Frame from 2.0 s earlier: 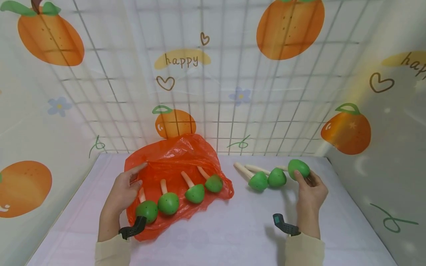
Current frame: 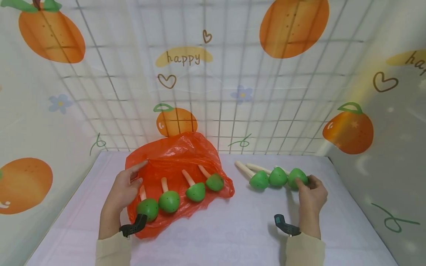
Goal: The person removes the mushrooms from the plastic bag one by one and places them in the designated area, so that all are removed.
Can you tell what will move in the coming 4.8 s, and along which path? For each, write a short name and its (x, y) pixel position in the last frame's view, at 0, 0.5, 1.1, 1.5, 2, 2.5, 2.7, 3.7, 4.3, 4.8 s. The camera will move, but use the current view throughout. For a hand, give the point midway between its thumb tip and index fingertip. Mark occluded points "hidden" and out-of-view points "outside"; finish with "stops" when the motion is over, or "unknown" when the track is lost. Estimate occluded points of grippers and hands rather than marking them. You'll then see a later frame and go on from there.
right hand: (314, 175) (318, 165) (286, 154) (254, 155) (222, 166) (209, 179) (210, 183) (206, 185) stops

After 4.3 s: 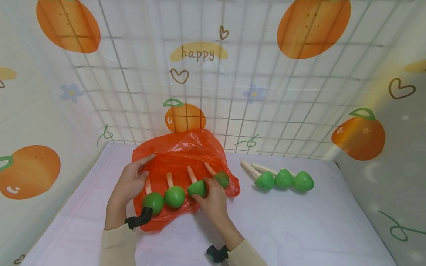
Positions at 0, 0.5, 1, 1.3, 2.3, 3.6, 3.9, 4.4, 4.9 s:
green-capped toy mushroom: (196, 185) (196, 185) (195, 183) (195, 183) (240, 163) (248, 177) (247, 178) (248, 179) (249, 182)
right hand: (212, 184) (212, 184) (213, 181) (214, 182) (257, 165) (263, 177) (262, 178) (262, 180) (262, 181)

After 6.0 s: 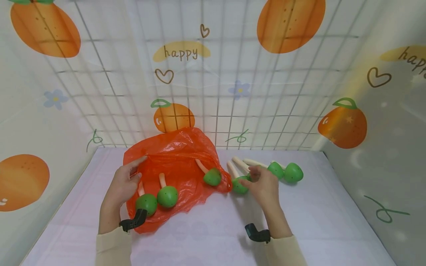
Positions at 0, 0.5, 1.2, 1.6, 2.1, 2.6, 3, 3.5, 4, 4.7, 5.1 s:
green-capped toy mushroom: (166, 193) (166, 193) (166, 193) (166, 193) (166, 193) (166, 192) (168, 192) (175, 189) (180, 185) (211, 166) (239, 158)
right hand: (257, 173) (250, 167) (217, 169) (194, 180) (182, 190) (182, 191) (185, 191) (193, 187) (199, 184) (231, 168) (256, 160)

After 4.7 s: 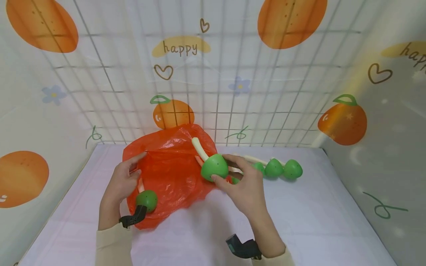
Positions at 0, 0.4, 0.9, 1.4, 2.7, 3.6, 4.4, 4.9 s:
green-capped toy mushroom: (211, 163) (239, 155) (252, 158) (281, 160) (313, 175) (306, 180) stops
right hand: (231, 165) (256, 157) (269, 160) (298, 159) (329, 175) (321, 179) (324, 175) (308, 163)

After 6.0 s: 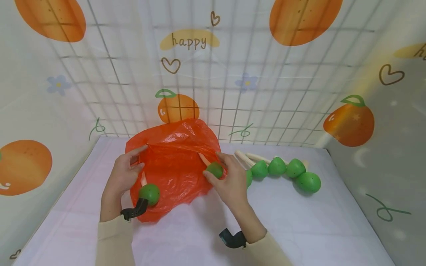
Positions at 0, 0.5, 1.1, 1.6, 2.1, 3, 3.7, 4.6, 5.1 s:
green-capped toy mushroom: (148, 191) (148, 191) (148, 191) (148, 191) (146, 191) (157, 184) (177, 180) (210, 181) (229, 182)
right hand: (224, 161) (187, 176) (168, 189) (165, 192) (163, 192) (176, 184) (196, 179) (229, 180) (250, 182)

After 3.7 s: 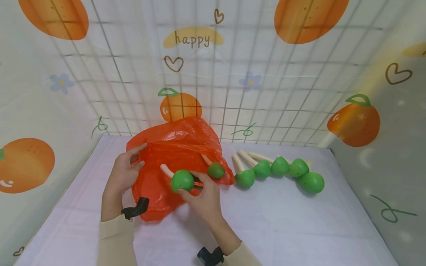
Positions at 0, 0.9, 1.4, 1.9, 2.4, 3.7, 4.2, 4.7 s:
green-capped toy mushroom: (179, 180) (213, 180) (232, 182) (255, 185) (280, 187) (291, 189) (291, 189) (291, 192)
right hand: (199, 178) (232, 179) (253, 182) (276, 184) (300, 186) (313, 186) (315, 188) (318, 189)

